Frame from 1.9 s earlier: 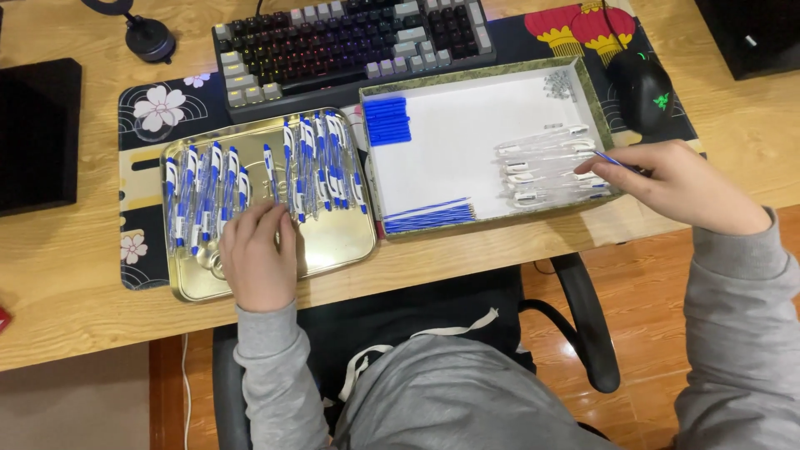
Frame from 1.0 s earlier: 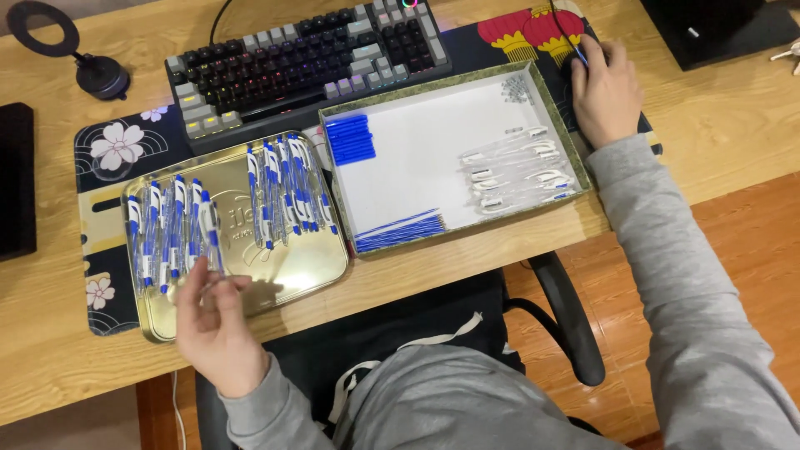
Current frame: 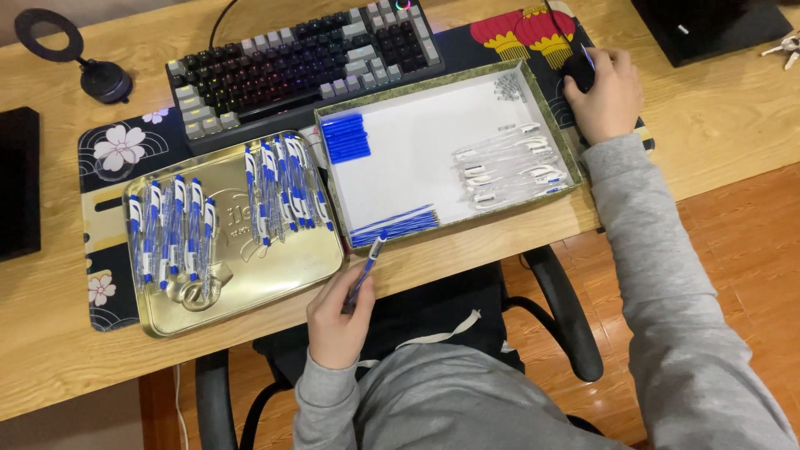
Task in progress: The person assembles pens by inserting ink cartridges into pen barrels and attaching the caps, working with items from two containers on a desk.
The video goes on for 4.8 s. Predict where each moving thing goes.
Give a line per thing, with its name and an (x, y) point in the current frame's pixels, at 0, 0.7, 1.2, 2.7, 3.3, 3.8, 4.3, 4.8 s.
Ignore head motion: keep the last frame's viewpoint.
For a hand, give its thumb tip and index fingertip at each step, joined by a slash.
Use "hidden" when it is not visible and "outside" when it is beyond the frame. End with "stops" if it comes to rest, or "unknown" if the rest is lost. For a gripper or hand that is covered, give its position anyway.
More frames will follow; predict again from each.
clear pen barrel with white clip: (364, 273) (375, 274) (380, 280) (382, 278) (382, 276) (379, 280) (363, 267) (375, 283)
blue ink cartridge: (589, 59) (590, 57) (590, 59) (590, 62) (594, 64) (586, 67) (581, 73) (573, 237)
black computer mouse: (588, 80) (588, 76) (588, 78) (588, 80) (589, 79) (582, 83) (592, 91) (578, 101)
left hand: (370, 281)/(370, 267) (375, 286)/(377, 276) (379, 287)/(380, 281) (381, 285)/(384, 281) (380, 286)/(382, 277) (379, 284)/(381, 274) (357, 284)/(361, 270) (373, 292)/(383, 281)
right hand: (568, 79)/(588, 51) (570, 78)/(588, 52) (569, 78)/(591, 50) (574, 80)/(592, 56) (571, 81)/(592, 54) (570, 80)/(588, 54) (579, 73)/(579, 56) (548, 229)/(487, 242)

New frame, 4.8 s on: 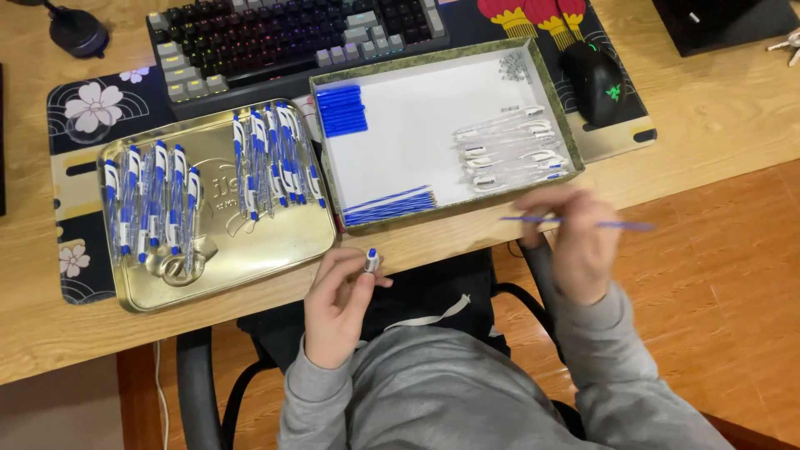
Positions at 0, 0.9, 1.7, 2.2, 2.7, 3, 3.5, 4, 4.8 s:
clear pen barrel with white clip: (370, 265) (375, 268) (391, 289) (403, 284) (347, 259) (357, 272) (356, 265) (356, 269) (353, 228)
blue ink cartridge: (579, 222) (444, 305) (454, 276) (447, 269) (399, 120) (359, 154) (330, 153) (359, 194) (412, 179)
blue pen cap plunger: hidden (350, 253) (375, 284) (411, 274) (369, 134) (353, 135) (329, 139) (322, 144) (322, 144)
left hand: (368, 274)/(378, 262) (378, 275)/(378, 266) (397, 291)/(391, 277) (412, 288)/(404, 276) (351, 267)/(353, 262) (358, 266)/(360, 260) (358, 267)/(359, 257) (353, 270)/(340, 243) (337, 255)/(340, 240)
right hand: (555, 213)/(488, 225) (400, 283)/(384, 275) (426, 280)/(404, 280) (407, 273)/(400, 269) (384, 136)/(372, 115) (364, 150)/(362, 143) (339, 161)/(337, 153) (349, 212)/(344, 214) (355, 224)/(345, 206)

